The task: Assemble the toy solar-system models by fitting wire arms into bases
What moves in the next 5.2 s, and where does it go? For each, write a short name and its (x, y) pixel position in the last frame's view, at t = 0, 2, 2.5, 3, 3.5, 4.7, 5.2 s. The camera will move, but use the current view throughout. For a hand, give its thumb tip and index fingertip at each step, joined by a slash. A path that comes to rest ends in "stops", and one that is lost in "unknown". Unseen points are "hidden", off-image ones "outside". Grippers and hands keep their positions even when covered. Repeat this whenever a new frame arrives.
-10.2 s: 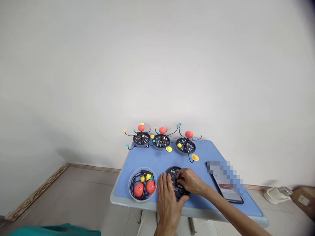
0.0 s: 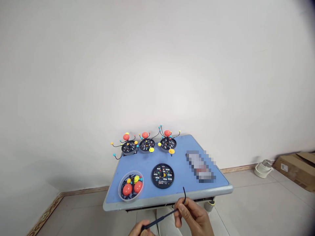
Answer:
curved black wire arm: (168, 214) (181, 184) (178, 170) (192, 163) (190, 164) (188, 174) (189, 171)
right hand: (178, 201)/(176, 212) (174, 183)/(173, 185) (175, 181)/(172, 183) (174, 169)/(173, 177) (175, 164)/(173, 172) (173, 173)/(171, 177) (173, 173)/(171, 174)

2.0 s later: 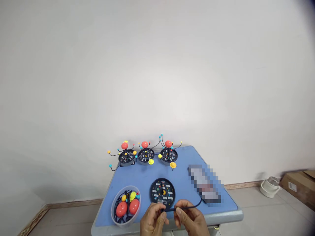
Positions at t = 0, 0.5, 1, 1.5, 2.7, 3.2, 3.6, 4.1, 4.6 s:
curved black wire arm: (184, 208) (181, 188) (196, 182) (194, 182) (191, 193) (192, 189) (181, 194) stops
left hand: (163, 210)/(164, 206) (162, 191)/(163, 190) (163, 189)/(165, 190) (161, 184)/(162, 178) (159, 193)/(165, 194) (159, 197)/(162, 186) (143, 223)/(147, 216) (122, 231)/(124, 219) (121, 229)/(125, 221)
right hand: (177, 207)/(175, 208) (177, 204)/(174, 205) (176, 187)/(175, 197) (177, 180)/(175, 191) (174, 191)/(171, 196) (174, 191)/(172, 192) (161, 206)/(158, 211) (126, 192)/(124, 191) (125, 192)/(125, 195)

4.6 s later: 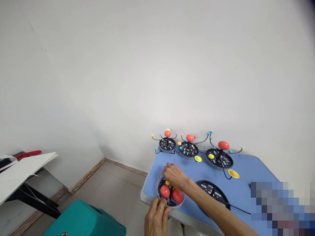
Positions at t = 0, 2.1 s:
left hand: (167, 206)/(168, 200) (165, 183)/(173, 187)
right hand: (167, 175)/(166, 177) outside

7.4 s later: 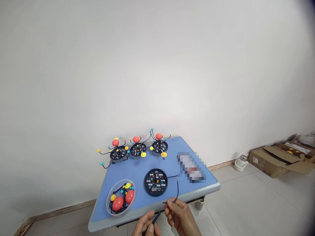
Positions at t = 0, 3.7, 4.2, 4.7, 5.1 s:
curved black wire arm: (175, 199) (168, 210) (171, 193) (174, 179) (161, 158)
black ring-ended arm connector: hidden (150, 224) (159, 206) (167, 192) (158, 170)
right hand: (168, 199)/(166, 207) (161, 209)/(163, 220) unknown

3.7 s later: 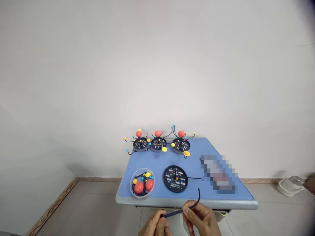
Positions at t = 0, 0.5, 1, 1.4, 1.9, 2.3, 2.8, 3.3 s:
curved black wire arm: (190, 208) (194, 193) (198, 180) (184, 156) (174, 156) (174, 158) (175, 161) (172, 161)
black ring-ended arm connector: (170, 214) (180, 202) (189, 190) (181, 167) (172, 169) (172, 173) (173, 174) (171, 176)

